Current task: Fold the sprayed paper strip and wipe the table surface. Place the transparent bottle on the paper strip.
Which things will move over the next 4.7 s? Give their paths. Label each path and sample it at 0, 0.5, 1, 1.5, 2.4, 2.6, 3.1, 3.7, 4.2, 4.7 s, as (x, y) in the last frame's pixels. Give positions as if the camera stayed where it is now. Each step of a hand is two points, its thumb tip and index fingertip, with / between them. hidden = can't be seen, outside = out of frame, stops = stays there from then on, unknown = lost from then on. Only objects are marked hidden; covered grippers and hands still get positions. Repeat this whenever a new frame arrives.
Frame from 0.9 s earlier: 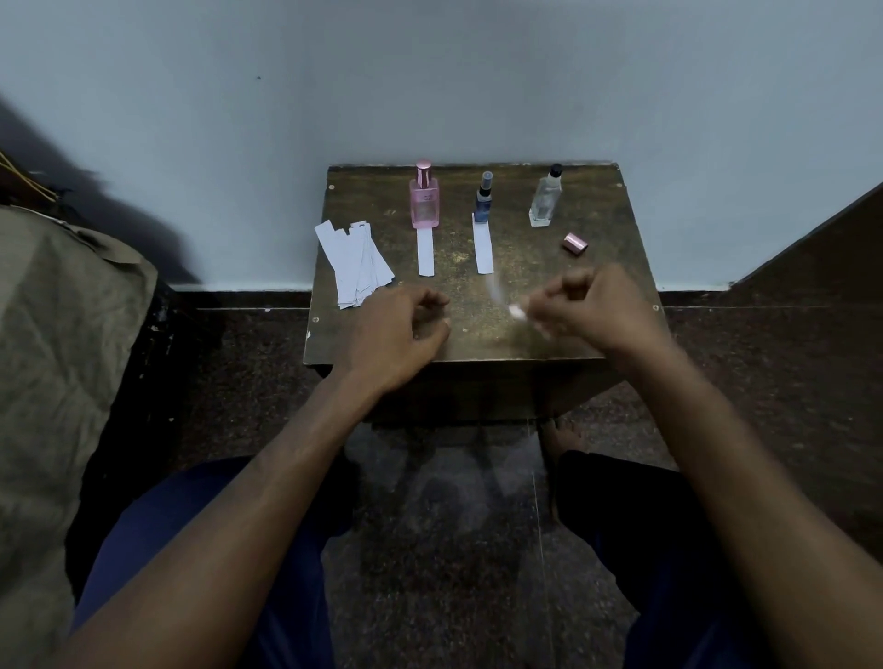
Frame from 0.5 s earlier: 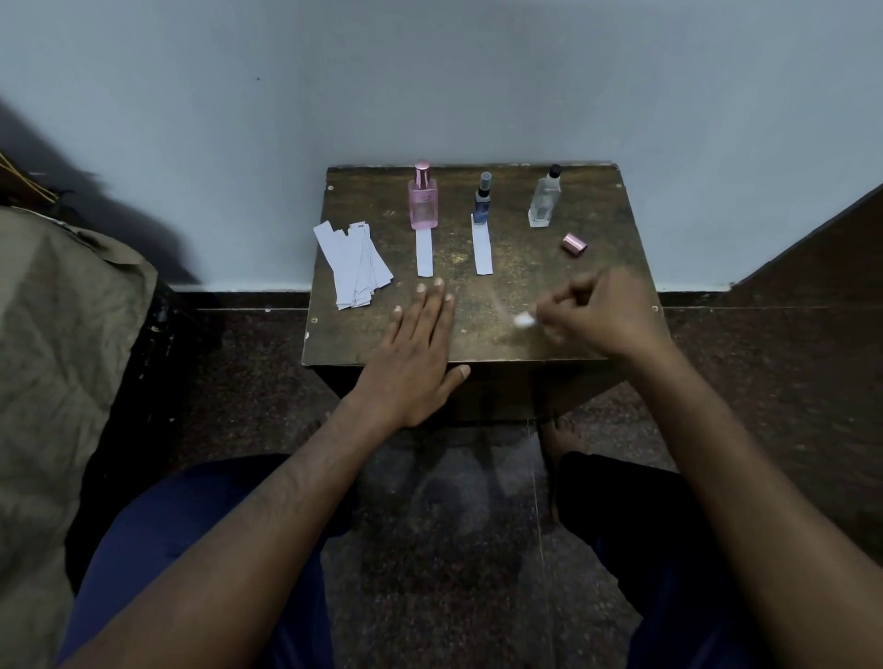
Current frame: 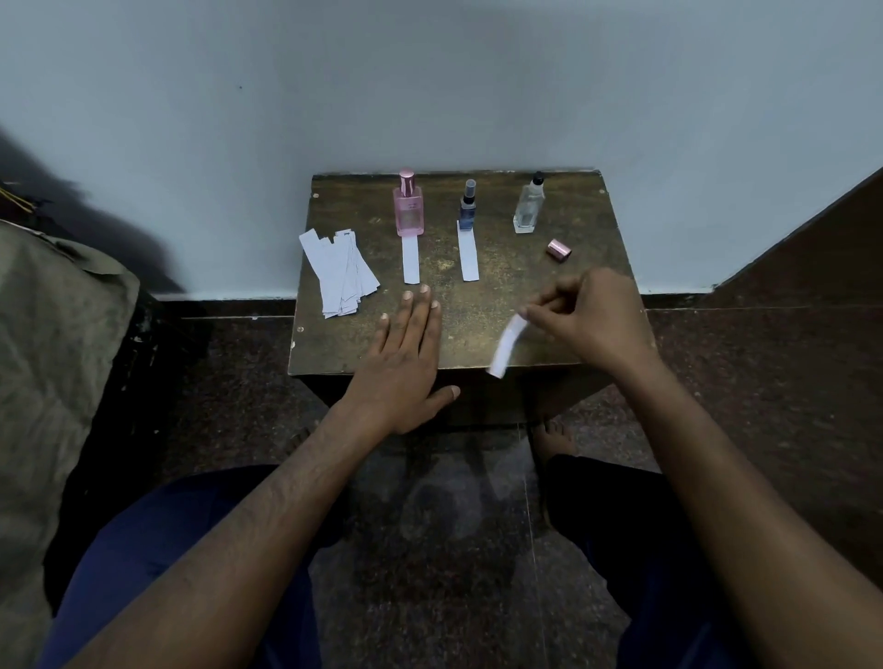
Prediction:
white paper strip: (506, 345) (496, 350) (512, 332) (516, 296) (525, 272) (525, 272) (525, 272) (525, 272) (523, 268) (529, 245)
pink metallic bottle cap: (557, 250) (557, 250) (557, 250) (559, 234) (562, 206) (574, 147) (545, 170) (540, 175) (537, 180) (558, 157)
transparent perfume bottle: (528, 206) (528, 206) (528, 206) (528, 206) (528, 206) (529, 205) (524, 210) (528, 210) (526, 210) (542, 189)
left hand: (458, 383)/(431, 299) (444, 361)/(433, 295) (483, 325)/(491, 306) (509, 294)/(511, 275) (523, 226)/(520, 205) (534, 207)/(518, 174) (534, 197)/(526, 173) (522, 209)/(519, 186) (518, 259)/(516, 252) (522, 234)/(519, 227)
right hand: (529, 310)/(535, 308) (516, 320)/(518, 315) (517, 297)/(507, 292) (517, 264)/(520, 253) (559, 214)/(564, 208) (570, 155)/(585, 145) (541, 182)/(546, 168) (536, 188)/(549, 176) (524, 214)/(540, 179) (549, 186)/(557, 158)

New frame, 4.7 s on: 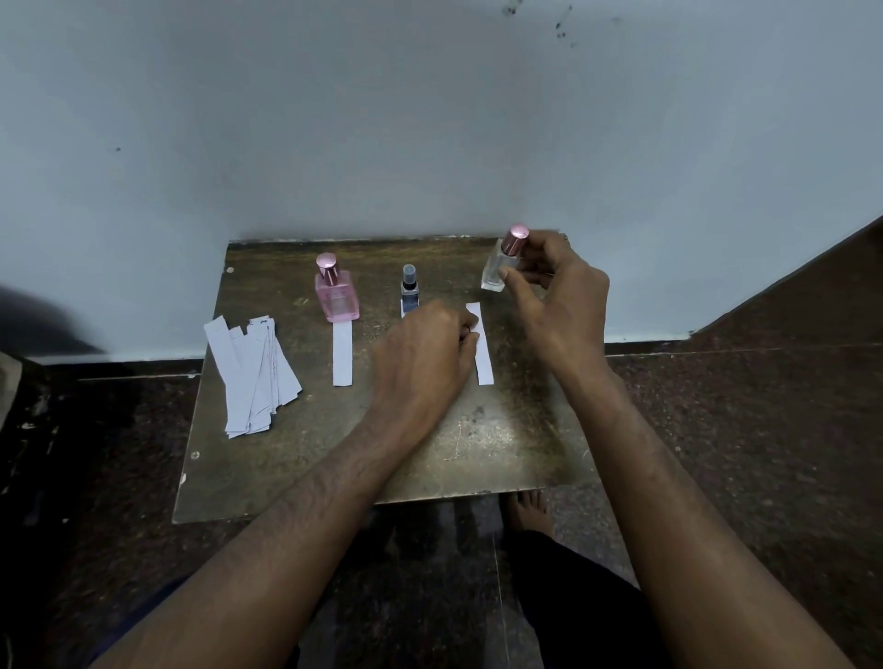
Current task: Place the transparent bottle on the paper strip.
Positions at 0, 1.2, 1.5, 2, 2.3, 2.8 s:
pink metallic bottle cap: (515, 240) (487, 261) stops
transparent perfume bottle: (499, 266) (480, 288) stops
left hand: (475, 324)/(473, 312) (475, 327)/(466, 312) (474, 325)/(469, 309) (475, 326)/(469, 306) (484, 332)/(469, 306) (492, 341)/(472, 307)
right hand: (506, 271)/(513, 239) (493, 291)/(490, 259) stops

